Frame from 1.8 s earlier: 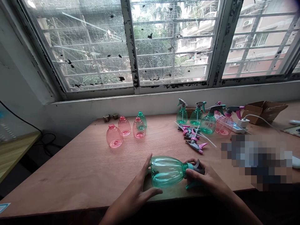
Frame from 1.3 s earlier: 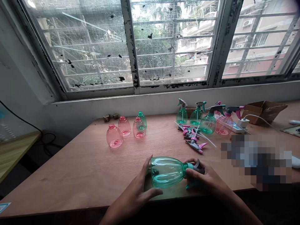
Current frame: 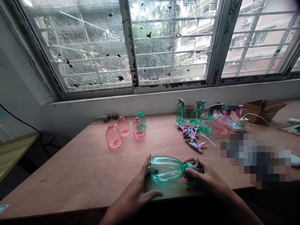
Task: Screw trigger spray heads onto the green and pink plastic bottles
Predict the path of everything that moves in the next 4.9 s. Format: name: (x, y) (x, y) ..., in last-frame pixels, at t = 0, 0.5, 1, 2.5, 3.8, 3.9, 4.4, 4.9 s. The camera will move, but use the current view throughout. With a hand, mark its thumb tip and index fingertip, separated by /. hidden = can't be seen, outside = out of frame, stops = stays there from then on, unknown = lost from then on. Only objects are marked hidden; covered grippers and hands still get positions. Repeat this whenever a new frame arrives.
left hand: (159, 192)/(149, 154) (158, 189)/(148, 154) (158, 185)/(151, 153) (157, 177)/(154, 154) (153, 172)/(155, 166) (153, 173)/(151, 156) (155, 178)/(152, 156) (159, 191)/(152, 155)

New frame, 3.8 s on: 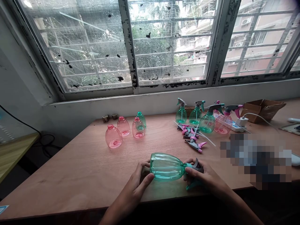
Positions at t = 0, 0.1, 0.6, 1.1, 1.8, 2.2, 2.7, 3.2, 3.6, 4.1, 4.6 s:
green plastic bottle: (167, 166) (167, 166) (167, 167) (168, 169) (167, 169) (168, 167) (168, 169) (168, 173) (172, 179) (175, 188) (177, 119)
green and grey trigger spray head: (195, 169) (195, 169) (195, 169) (195, 169) (195, 169) (195, 169) (195, 170) (196, 171) (198, 173) (202, 176) (203, 116)
left hand: (153, 172)/(155, 166) (152, 173)/(150, 157) (155, 178)/(152, 156) (159, 191)/(152, 156) (154, 180)/(148, 154) (156, 181)/(150, 154) (156, 182)/(150, 154) (155, 184)/(148, 154) (162, 202)/(158, 165) (163, 212)/(159, 178) (160, 197)/(155, 161)
right hand: (185, 168)/(185, 169) (185, 168)/(185, 169) (185, 168)/(185, 170) (186, 169)/(185, 169) (185, 169)/(185, 168) (185, 169)/(185, 168) (185, 170)/(185, 169) (185, 173)/(185, 170) (191, 161)/(189, 172) (202, 165)/(191, 170) (204, 107)/(200, 104)

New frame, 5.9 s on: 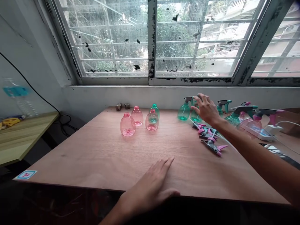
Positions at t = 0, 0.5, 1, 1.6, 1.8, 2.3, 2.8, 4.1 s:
pink plastic bottle: (127, 126) (127, 126) (147, 148) (170, 155) (166, 151) (170, 152) (180, 160) (184, 167)
pink and grey trigger spray head: (214, 148) (214, 148) (214, 148) (220, 157) (232, 160) (239, 159) (220, 165) (217, 173)
left hand: (180, 201)/(175, 160) (136, 118)/(130, 106) (155, 151)/(145, 129) (165, 166)/(166, 144) (162, 162)/(165, 140) (162, 163)/(168, 142) (172, 171)/(175, 148) (178, 186)/(169, 149)
right hand: (192, 109)/(193, 100) (225, 169)/(224, 152) (208, 158)/(210, 146) (221, 164)/(216, 152) (234, 161)/(229, 155) (242, 157)/(237, 157) (222, 162)/(212, 164) (209, 170)/(203, 170)

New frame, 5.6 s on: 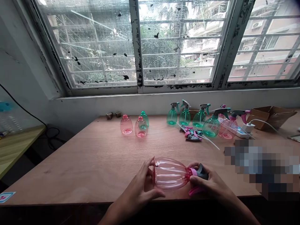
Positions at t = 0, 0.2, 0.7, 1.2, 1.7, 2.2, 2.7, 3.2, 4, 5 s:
left hand: (163, 193)/(156, 157) (163, 188)/(157, 159) (163, 180)/(159, 168) (161, 191)/(154, 156) (163, 199)/(153, 156) (162, 197)/(155, 156) (160, 195)/(152, 155) (161, 195)/(152, 155) (161, 197)/(154, 158) (162, 196)/(155, 157)

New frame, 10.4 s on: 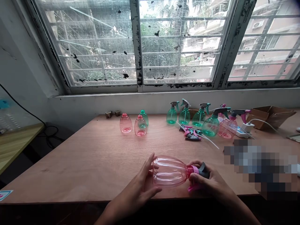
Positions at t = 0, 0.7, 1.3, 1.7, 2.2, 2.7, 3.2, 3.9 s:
left hand: (159, 191)/(152, 154) (161, 195)/(154, 156) (160, 192)/(153, 155) (161, 196)/(154, 156) stops

